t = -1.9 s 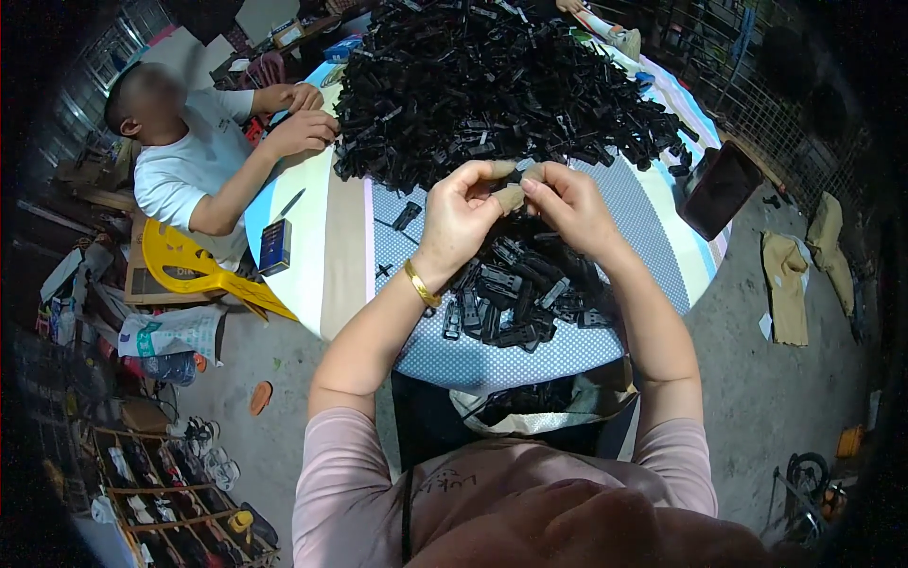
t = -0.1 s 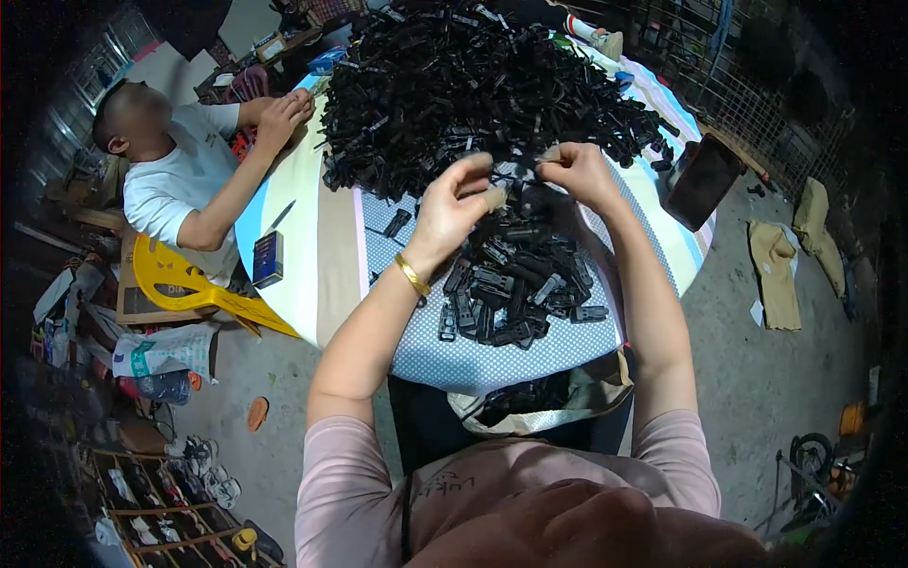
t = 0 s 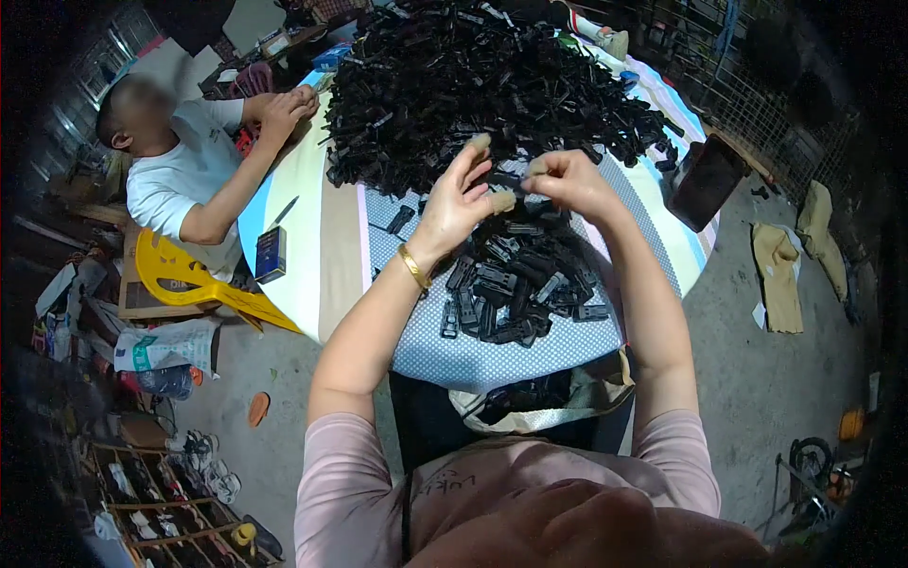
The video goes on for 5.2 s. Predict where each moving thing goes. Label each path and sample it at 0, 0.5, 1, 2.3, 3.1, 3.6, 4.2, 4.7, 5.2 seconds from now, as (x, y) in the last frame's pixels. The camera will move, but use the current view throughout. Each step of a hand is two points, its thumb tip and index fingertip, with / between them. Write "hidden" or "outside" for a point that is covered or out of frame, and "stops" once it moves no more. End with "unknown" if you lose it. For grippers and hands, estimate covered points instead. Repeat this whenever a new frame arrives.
black plastic clip: (511, 179) (515, 174) (503, 180) (483, 172) (489, 182) (486, 193) hidden hidden hidden
left hand: (507, 193)/(491, 150) (491, 174)/(512, 164) (500, 193)/(498, 182) (468, 163)/(481, 147) (510, 193)/(502, 168) (512, 200)/(500, 183) (517, 213)/(523, 186) (496, 190)/(500, 167) (498, 190)/(483, 148)
right hand: (527, 183)/(529, 184) (528, 176)/(524, 165) (516, 185)/(511, 172) (514, 190)/(511, 178) (514, 181)/(502, 188) (507, 190)/(497, 198) (562, 164)/(575, 161) (546, 168)/(554, 166) (554, 167)/(558, 163)

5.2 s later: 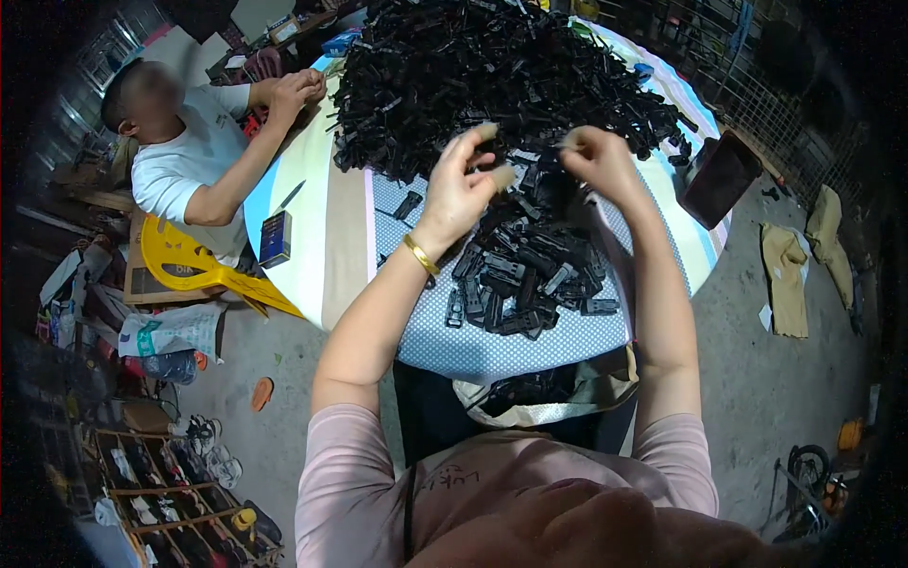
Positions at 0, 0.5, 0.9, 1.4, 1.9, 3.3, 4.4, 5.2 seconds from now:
small metal trimming blade: hidden hidden (553, 172) (543, 207) hidden hidden hidden hidden
black plastic clip: hidden (553, 177) (525, 174) (507, 207) (503, 168) (537, 201) (506, 179) hidden
left hand: (508, 177)/(493, 134) (512, 177)/(509, 156) (485, 152)/(507, 151) (480, 191)/(528, 179) (519, 185)/(513, 146) (525, 207)/(541, 191) (523, 187)/(519, 161) (517, 186)/(514, 147)
right hand: (565, 157)/(569, 152) (565, 191)/(567, 175) (551, 183)/(549, 165) (541, 208)/(529, 183) (528, 174)/(519, 177) (548, 196)/(538, 183) (538, 165)/(537, 175) (530, 181)/(530, 178)

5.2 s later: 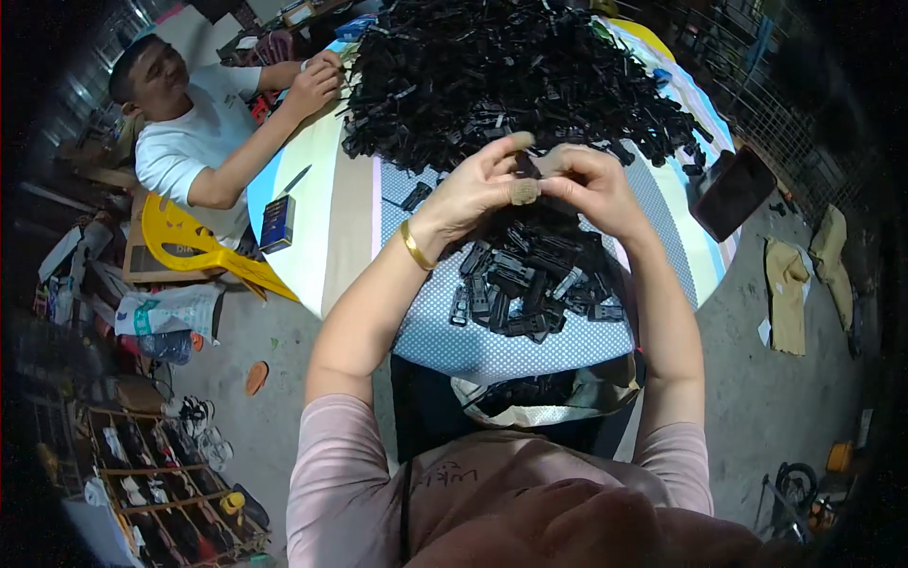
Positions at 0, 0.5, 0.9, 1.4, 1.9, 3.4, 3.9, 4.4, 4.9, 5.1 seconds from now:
black plastic clip: (526, 168) (514, 161) (515, 169) (529, 175) (542, 198) hidden hidden hidden hidden hidden
black plastic clip: hidden hidden hidden hidden hidden hidden (554, 147) (517, 151) (523, 160) (520, 164)
left hand: (532, 184)/(530, 144) (535, 184)/(532, 142) (532, 182)/(533, 152) (527, 189)/(524, 126) (536, 207)/(545, 173) (556, 248)/(567, 232) (539, 199)/(536, 131) (524, 173)/(519, 131) (527, 173)/(524, 154) (525, 172)/(521, 155)
right hand: (545, 180)/(546, 176) (542, 164)/(539, 165) (536, 171)/(531, 183) (534, 179)/(537, 166) (554, 185)/(547, 179) (608, 164)/(593, 144) (562, 155)/(569, 141) (546, 157)/(538, 158) (536, 168)/(529, 182) (535, 169)/(527, 180)

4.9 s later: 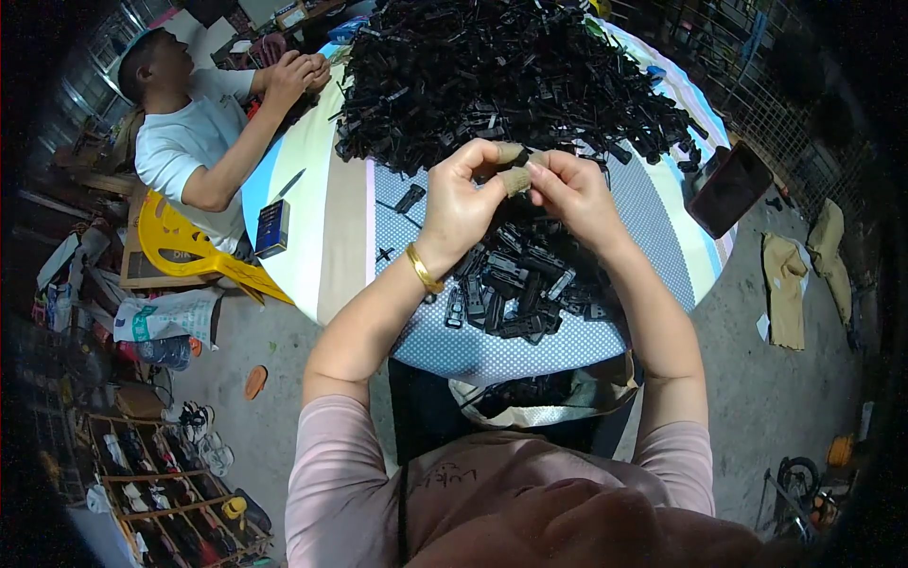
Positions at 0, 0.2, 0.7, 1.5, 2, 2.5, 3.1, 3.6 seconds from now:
black plastic clip: hidden hidden hidden hidden (619, 145) (603, 146) (504, 150) (496, 172)
left hand: (521, 174)/(517, 155) (519, 173)/(515, 155) (516, 167)/(527, 139) (530, 183)/(524, 165) (550, 238)/(559, 180) (540, 203)/(538, 150) (520, 169)/(512, 126) (523, 178)/(516, 160)
right hand: (530, 169)/(524, 183) (529, 170)/(521, 181) (534, 182)/(540, 168) (531, 171)/(521, 183) (628, 149)/(633, 136) (606, 160)/(610, 150) (542, 154)/(528, 154) (526, 174)/(512, 181)

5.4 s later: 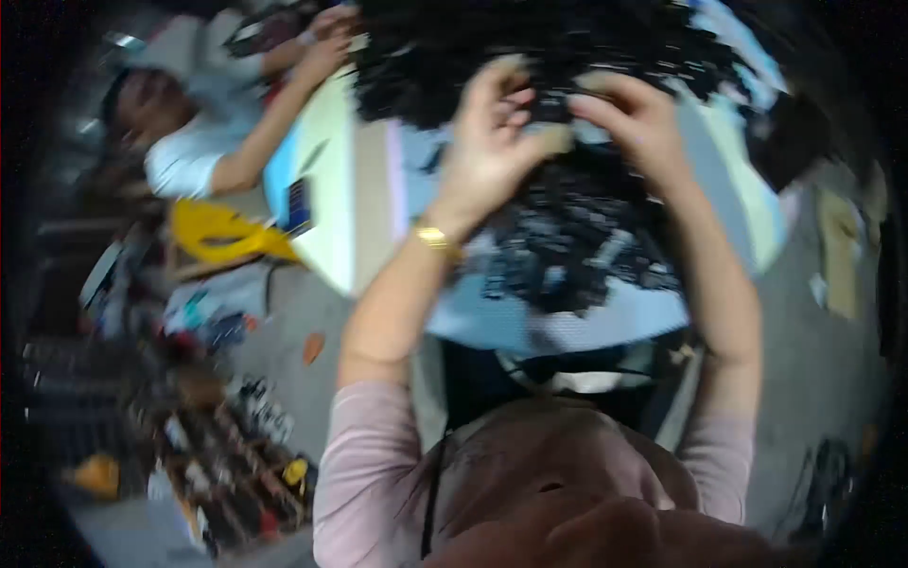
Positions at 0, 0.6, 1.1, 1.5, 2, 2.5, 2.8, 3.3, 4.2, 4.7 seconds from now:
black plastic clip: (550, 108) (566, 134) (552, 108) (553, 121) hidden hidden hidden hidden hidden hidden
left hand: (556, 129)/(524, 70) (550, 137)/(564, 135) (557, 130)/(550, 96) (557, 137)/(552, 109) (557, 138)/(548, 96) (493, 111)/(489, 81) (526, 115)/(520, 82) (481, 101)/(472, 73) (558, 151)/(556, 113) (573, 190)/(586, 148)
right hand: (578, 106)/(578, 91) (579, 134)/(563, 117) (568, 117)/(572, 128) (570, 123)/(574, 137) (637, 88)/(639, 81) (792, 372)/(791, 372) (749, 416)/(748, 417) (659, 442)/(657, 431) (736, 201)/(739, 192) (620, 109)/(634, 96)

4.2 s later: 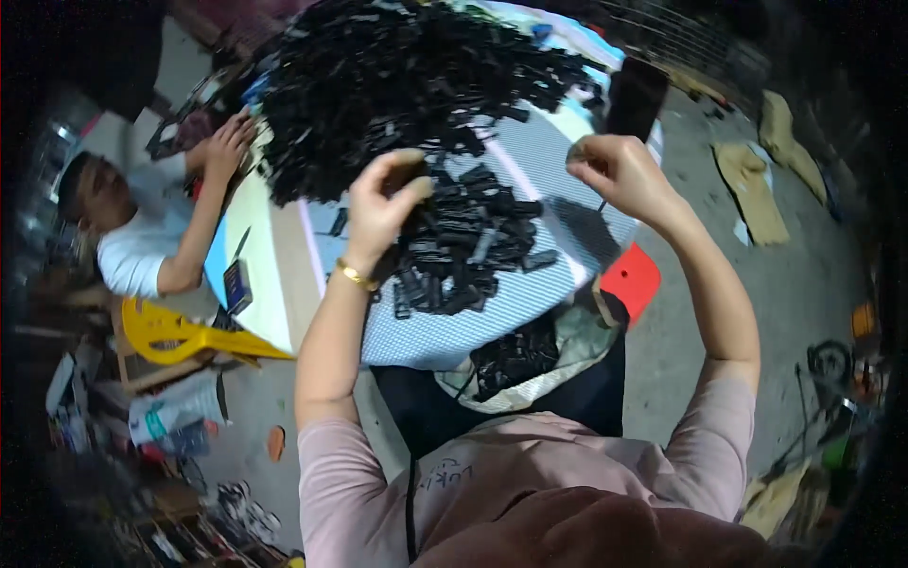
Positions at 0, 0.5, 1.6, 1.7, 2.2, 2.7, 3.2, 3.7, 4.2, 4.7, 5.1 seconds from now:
small metal trimming blade: hidden hidden (445, 171) (455, 154) hidden hidden hidden (430, 161) hidden hidden hidden
black plastic clip: hidden hidden (391, 164) (389, 161) (404, 168) (404, 170) (438, 174) (413, 167) (415, 173) hidden hidden
left hand: (425, 186)/(418, 158) (441, 210)/(443, 176) (400, 173)/(400, 144) (408, 173)/(393, 140) (425, 180)/(411, 146) (422, 178)/(411, 155) (420, 200)/(420, 158) (418, 178)/(409, 161) (416, 180)/(413, 172) (469, 232)/(468, 216) (406, 167)/(401, 137)
right hand: (577, 169)/(579, 162) (479, 142)/(490, 128) (443, 176)/(426, 156) (452, 163)/(432, 144) (424, 168)/(419, 172) (425, 166)/(424, 166) (448, 165)/(445, 155) (440, 158)/(440, 160) (432, 170)/(440, 182) (502, 136)/(496, 132) (440, 162)/(442, 159)

